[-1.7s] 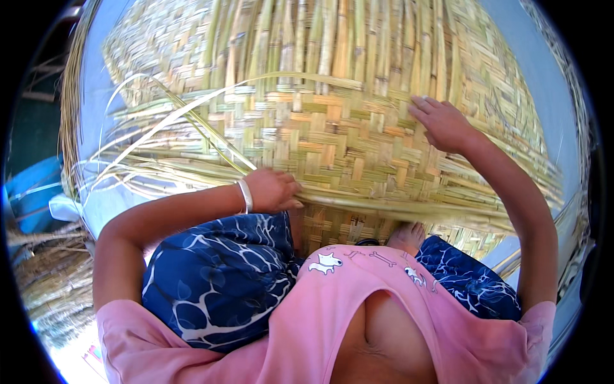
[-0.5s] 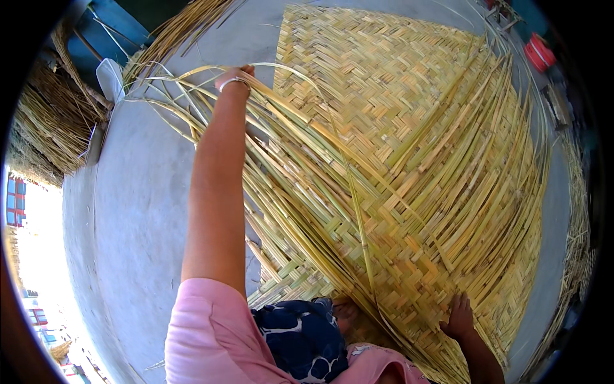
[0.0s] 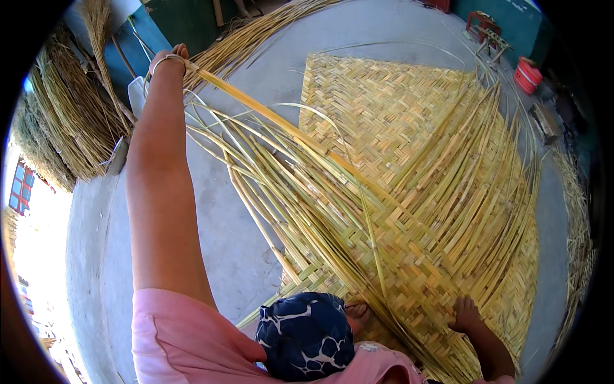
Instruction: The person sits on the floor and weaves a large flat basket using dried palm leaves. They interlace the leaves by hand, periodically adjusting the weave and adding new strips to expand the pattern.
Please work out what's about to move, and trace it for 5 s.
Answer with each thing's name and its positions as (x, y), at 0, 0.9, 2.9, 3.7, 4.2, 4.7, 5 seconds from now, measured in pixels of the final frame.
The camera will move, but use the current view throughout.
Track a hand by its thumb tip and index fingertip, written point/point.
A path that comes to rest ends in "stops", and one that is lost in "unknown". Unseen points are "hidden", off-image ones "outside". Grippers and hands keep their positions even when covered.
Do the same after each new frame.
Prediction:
long pale yellow leaf strip: (251, 104) (553, 283) (363, 151) (434, 229) (496, 250) (482, 233) (456, 269)
left hand: (166, 51)/(173, 44) (526, 253)/(522, 248) (335, 53)/(329, 47) (419, 187)/(425, 199) (461, 245)/(452, 235) (463, 248)/(457, 239) (466, 244)/(461, 240)
right hand: (448, 326)/(462, 298) (548, 275)/(545, 258) (465, 293)/(458, 287) (446, 268)/(451, 271) (465, 270)/(459, 275) (454, 267)/(455, 266) (448, 272)/(449, 265)

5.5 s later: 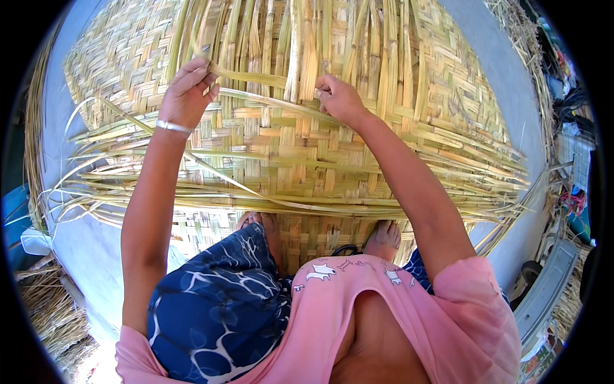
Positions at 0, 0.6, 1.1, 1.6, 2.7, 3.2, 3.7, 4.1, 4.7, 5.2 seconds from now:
long pale yellow leaf strip: (225, 73) (170, 94) (138, 113) outside (257, 47) (179, 83) (135, 106) (117, 112) (207, 27) (201, 36)
left hand: (197, 73)/(201, 62) (165, 96)/(164, 89) (108, 73)/(116, 68) (244, 44)/(239, 39) (250, 51)/(253, 43) (202, 82)/(202, 78) (102, 102)/(99, 88) (89, 94)/(81, 93) (165, 49)/(175, 54) (202, 49)/(202, 55)
right hand: (318, 93)/(318, 90) (322, 110)/(317, 102) (261, 99)/(270, 89) (269, 83)/(285, 93) (262, 88)/(266, 76) (267, 92)/(271, 86) (265, 96)/(260, 90) (210, 102)/(218, 94) (219, 83)/(230, 93) (216, 85)/(226, 93)

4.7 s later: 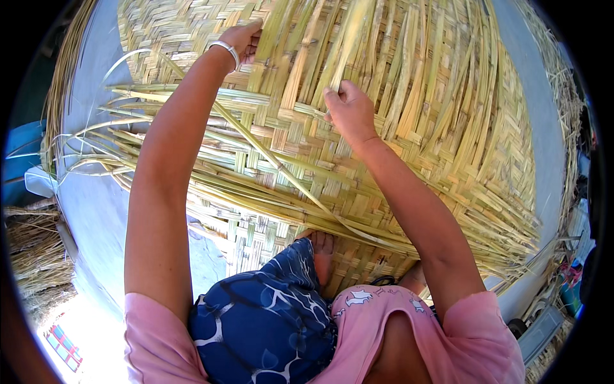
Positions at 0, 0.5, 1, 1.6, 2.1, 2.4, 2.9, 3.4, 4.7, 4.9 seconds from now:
long pale yellow leaf strip: (353, 29) (347, 37) (350, 42) (278, 68) (202, 71) (198, 80) (195, 87) (181, 100) hidden hidden
long yellow-green leaf strip: (278, 167) (278, 167) (278, 167) (278, 167) (278, 167) (278, 167) (278, 167) (323, 219) (409, 303) outside
left hand: (260, 23)/(268, 33) (311, 42)/(304, 47) (318, 59)/(312, 58) (253, 47)/(257, 38) (236, 79)/(239, 74) (230, 83)/(233, 77) (228, 87)/(228, 75) (269, 160)/(273, 169) outside/(439, 380) unknown
right hand: (326, 89)/(333, 103) (325, 91)/(333, 104) (327, 85)/(329, 89) (318, 91)/(317, 79) (316, 96)/(316, 80) (320, 101)/(317, 81) (328, 126)/(319, 110) (331, 223)/(333, 212) unknown

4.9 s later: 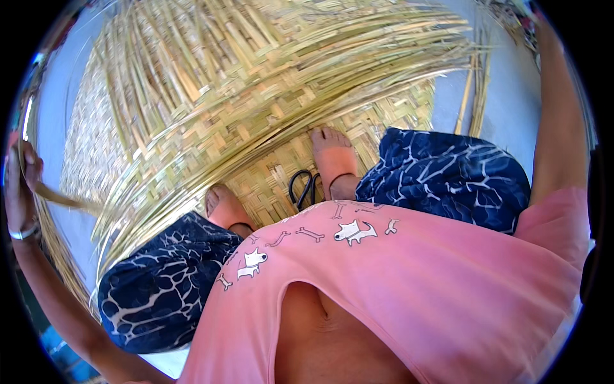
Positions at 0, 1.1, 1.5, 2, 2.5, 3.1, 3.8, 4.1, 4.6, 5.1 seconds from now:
long yellow-green leaf strip: (86, 205) (187, 9) (214, 51) (200, 70) (196, 64) (166, 67) (142, 117) (150, 126) (146, 131) (141, 135)
left hand: (24, 144)/(35, 145) (121, 108)/(119, 104) (163, 92)/(159, 95) (162, 80)/(161, 88) (127, 74)/(139, 68) (158, 59)/(167, 59) (111, 149)/(113, 148) (130, 154)/(130, 157) (135, 150)/(139, 147) (113, 173)/(117, 172)
right hand: (519, 16)/(523, 23) (237, 18)/(242, 22) (228, 34)/(228, 37) (197, 66)/(201, 67) (186, 56)/(195, 60) (179, 78)/(185, 84) (213, 75)/(213, 77) (216, 74)/(215, 76) (217, 72)/(224, 71) (215, 75)/(223, 72)

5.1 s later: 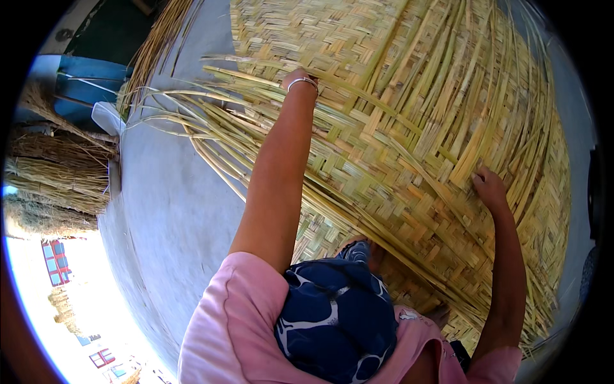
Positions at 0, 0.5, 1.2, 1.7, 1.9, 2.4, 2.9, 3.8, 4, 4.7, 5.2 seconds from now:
long yellow-green leaf strip: (379, 104) (394, 129) (359, 112) (417, 113) (417, 114) (417, 115) (404, 123) (360, 108) (353, 103) (380, 95) (367, 105)
left hand: (296, 64)/(301, 68) (325, 92)/(323, 93) (346, 45)/(352, 57) (411, 83)/(403, 82) (412, 99)/(402, 98) (408, 99)/(397, 88) (389, 72)/(393, 69) (269, 50)/(268, 56) (238, 51)/(240, 54) (370, 83)/(363, 85) (355, 70)/(359, 65)
right hand: (475, 174)/(479, 180) (468, 180)/(472, 183) (404, 134)/(408, 133) (411, 127)/(416, 132) (413, 128)/(418, 136) (413, 128)/(418, 132) (409, 133)/(408, 125) (408, 140)/(407, 134) (385, 128)/(383, 122) (374, 106)/(380, 110) (371, 112)/(371, 108)

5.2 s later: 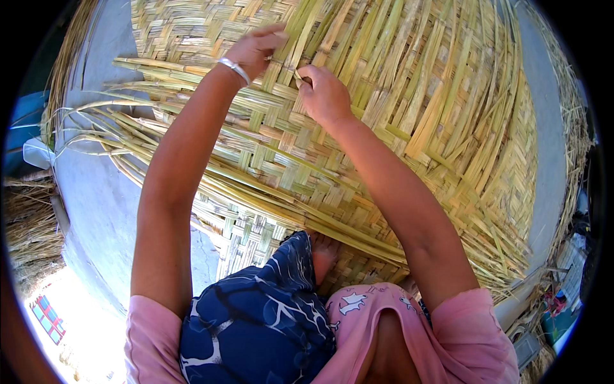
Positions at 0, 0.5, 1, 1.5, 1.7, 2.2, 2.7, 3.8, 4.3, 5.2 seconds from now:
long yellow-green leaf strip: (297, 75) (252, 73) (379, 125) (445, 156) (465, 164) (458, 170) (459, 170) (459, 182) (470, 179) (480, 182)
left hand: (278, 35)/(283, 27) (178, 59)/(179, 53) (293, 106)/(297, 80) (396, 135)/(393, 121) (453, 143)/(448, 125) (448, 144)/(443, 129) (439, 139)/(433, 129) (389, 131)/(388, 123) (397, 130)/(393, 122) (398, 129)/(398, 121)
right hand: (303, 83)/(303, 78) (307, 99)/(300, 88) (357, 155)/(357, 137) (488, 183)/(480, 177) (488, 188)/(482, 180) (486, 196)/(478, 191) (489, 198)/(480, 192) (527, 226)/(524, 221) (531, 220)/(530, 213) (525, 229)/(525, 225)

